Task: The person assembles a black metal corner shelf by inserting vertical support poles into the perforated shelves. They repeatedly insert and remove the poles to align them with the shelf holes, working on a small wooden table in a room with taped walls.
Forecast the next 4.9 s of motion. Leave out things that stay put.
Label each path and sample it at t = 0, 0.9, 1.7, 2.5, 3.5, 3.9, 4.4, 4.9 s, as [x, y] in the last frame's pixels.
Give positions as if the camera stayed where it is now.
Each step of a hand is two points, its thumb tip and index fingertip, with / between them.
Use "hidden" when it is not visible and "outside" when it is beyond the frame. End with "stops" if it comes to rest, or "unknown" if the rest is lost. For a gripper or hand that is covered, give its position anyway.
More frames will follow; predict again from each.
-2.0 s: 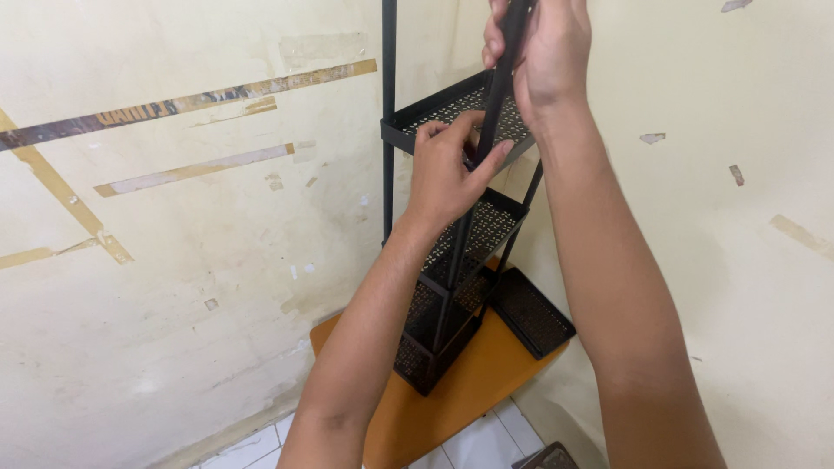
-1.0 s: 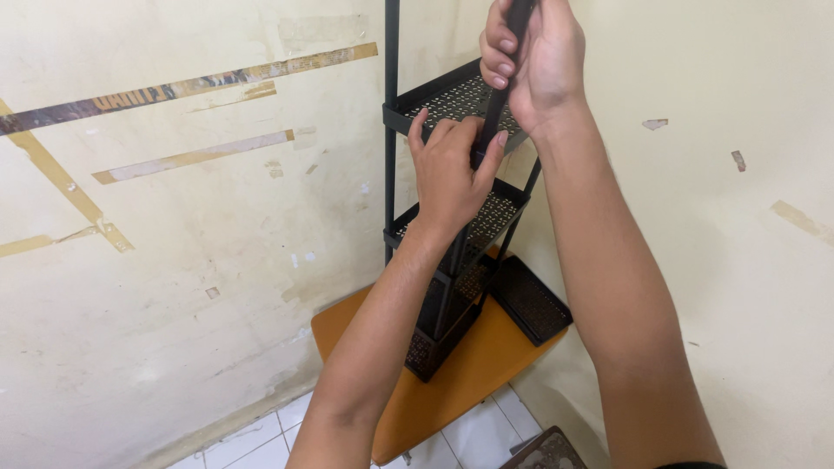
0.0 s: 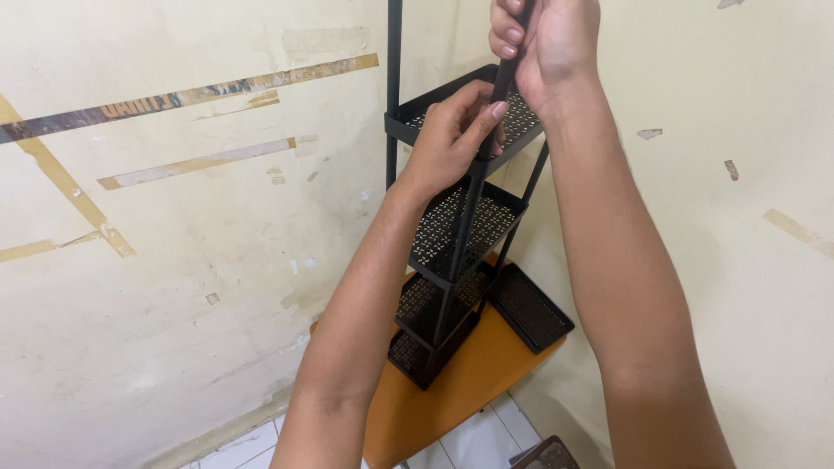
left hand: [505, 105]/[507, 104] [496, 102]/[512, 100] [503, 143]/[488, 140] [493, 158]/[485, 148] [495, 129]/[483, 144] [512, 137]/[488, 140] [507, 134]/[488, 152] [507, 133]/[488, 156]
right hand: outside outside/[529, 2] outside/[516, 23] [544, 11]/[506, 40] outside/[506, 12] outside outside/[507, 14] outside/[509, 13]

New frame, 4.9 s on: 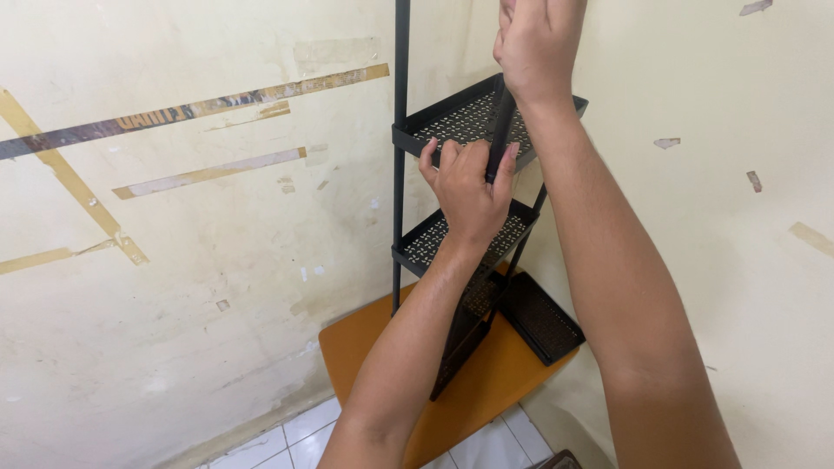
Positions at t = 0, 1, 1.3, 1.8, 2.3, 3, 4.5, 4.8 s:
left hand: [518, 147]/[498, 170] [507, 159]/[496, 162] [508, 159]/[496, 160] [509, 163]/[496, 159] [505, 162]/[497, 158] [505, 158]/[497, 161] [483, 151]/[491, 148] [494, 155]/[496, 153]
right hand: outside/[522, 26] [560, 9]/[519, 50] [564, 5]/[516, 48] [563, 27]/[516, 62] [563, 14]/[516, 34] outside/[531, 27] outside/[536, 22] outside/[537, 8]

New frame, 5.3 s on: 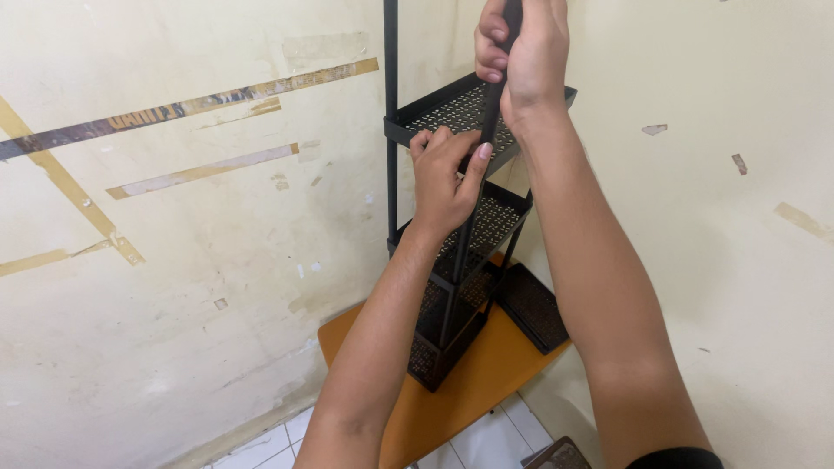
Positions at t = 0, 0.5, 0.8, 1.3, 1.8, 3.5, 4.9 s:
black tiered perforated shelf rack: [467, 231] [465, 231] [463, 233] [463, 229] [465, 229] [454, 219] [457, 227]
left hand: [487, 146]/[483, 142] [479, 143]/[484, 139] [482, 142]/[481, 144] [499, 148]/[482, 141] [498, 150]/[477, 152] [512, 394]/[487, 379] [487, 141]/[482, 134]
right hand: outside/[507, 21] outside/[498, 16] outside/[503, 29] outside outside/[505, 17] outside/[494, 19] outside/[496, 11]

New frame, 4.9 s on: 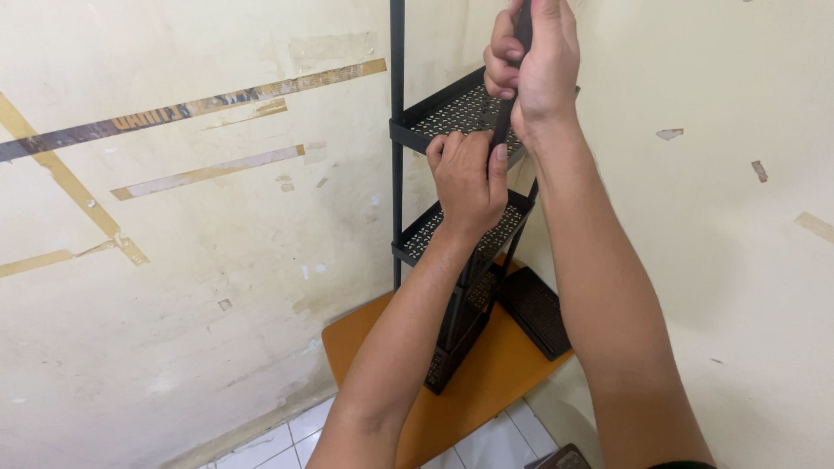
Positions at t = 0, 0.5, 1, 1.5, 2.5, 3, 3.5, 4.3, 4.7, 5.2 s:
right hand: outside/[515, 15] [555, 2]/[509, 23] [563, 7]/[516, 37] [553, 26]/[512, 57] outside outside outside outside/[525, 22] outside/[536, 5] outside/[528, 8]

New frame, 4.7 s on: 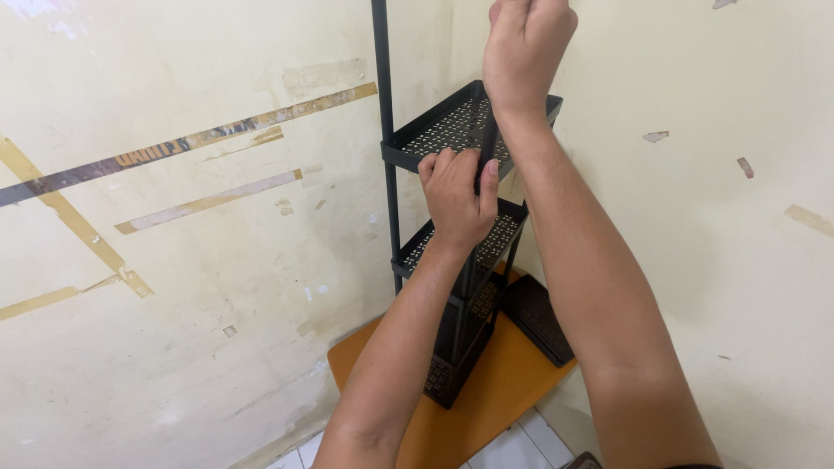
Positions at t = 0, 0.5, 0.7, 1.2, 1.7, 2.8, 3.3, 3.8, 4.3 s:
right hand: outside/[508, 27] outside/[499, 31] outside/[506, 35] [535, 8]/[492, 55] [533, 12]/[494, 61] [531, 37]/[493, 82] [528, 37]/[489, 64] [518, 46]/[490, 60] [530, 41]/[485, 67]

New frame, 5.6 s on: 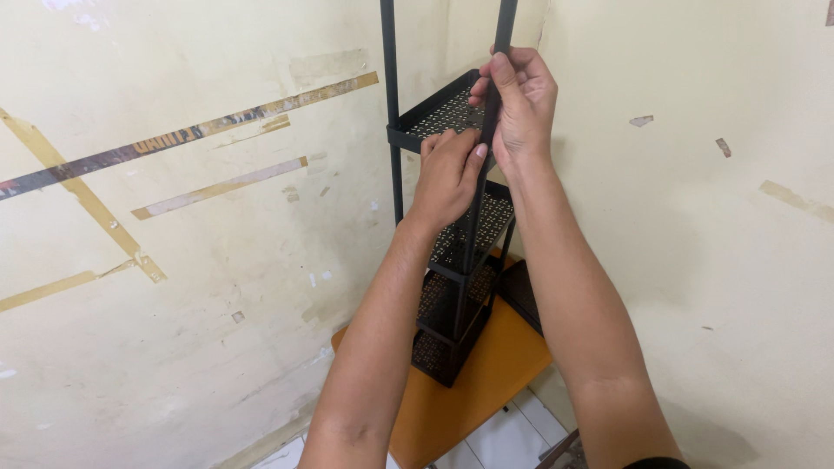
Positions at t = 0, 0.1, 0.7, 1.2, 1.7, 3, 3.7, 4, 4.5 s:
right hand: [498, 54]/[495, 54] [501, 54]/[493, 56] [491, 63]/[487, 55] [491, 64]/[489, 61] [488, 76]/[492, 59] [497, 50]/[516, 8] [499, 32]/outside [497, 27]/outside [503, 28]/outside

